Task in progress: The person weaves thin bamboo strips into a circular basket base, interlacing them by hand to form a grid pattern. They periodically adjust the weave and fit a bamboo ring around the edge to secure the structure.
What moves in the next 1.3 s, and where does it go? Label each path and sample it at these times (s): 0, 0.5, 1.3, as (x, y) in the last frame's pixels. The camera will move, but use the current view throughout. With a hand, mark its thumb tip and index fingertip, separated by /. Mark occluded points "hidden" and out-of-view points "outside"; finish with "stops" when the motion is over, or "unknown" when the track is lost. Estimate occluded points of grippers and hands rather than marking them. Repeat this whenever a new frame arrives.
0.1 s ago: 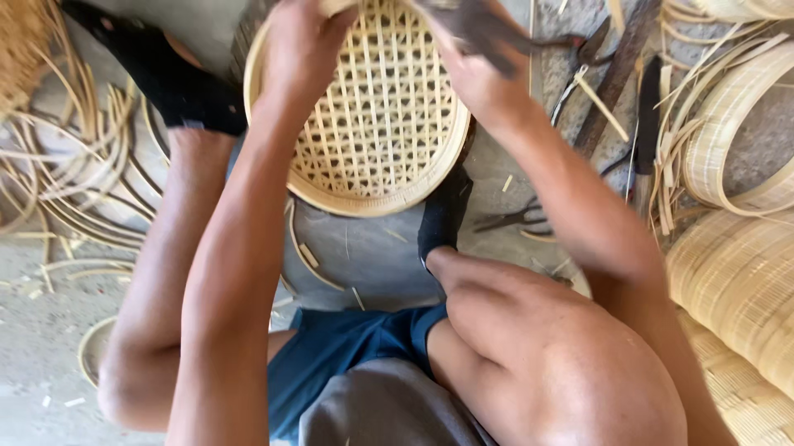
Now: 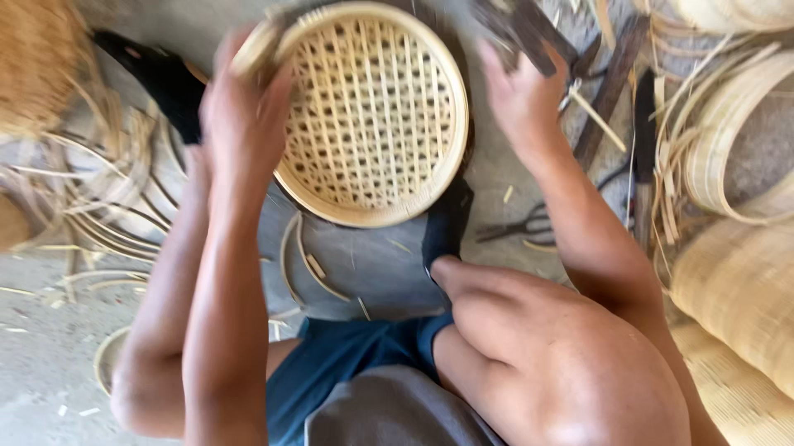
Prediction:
round woven bamboo basket: (368, 114) (368, 114) (270, 92)
hammer with dark metal head: (526, 40) (539, 194) (539, 194)
left hand: (283, 97)/(262, 67) (220, 123)/(191, 109) (114, 262)/(151, 204)
right hand: (482, 52)/(490, 36) (446, 191)/(456, 170) (517, 152)/(519, 5)

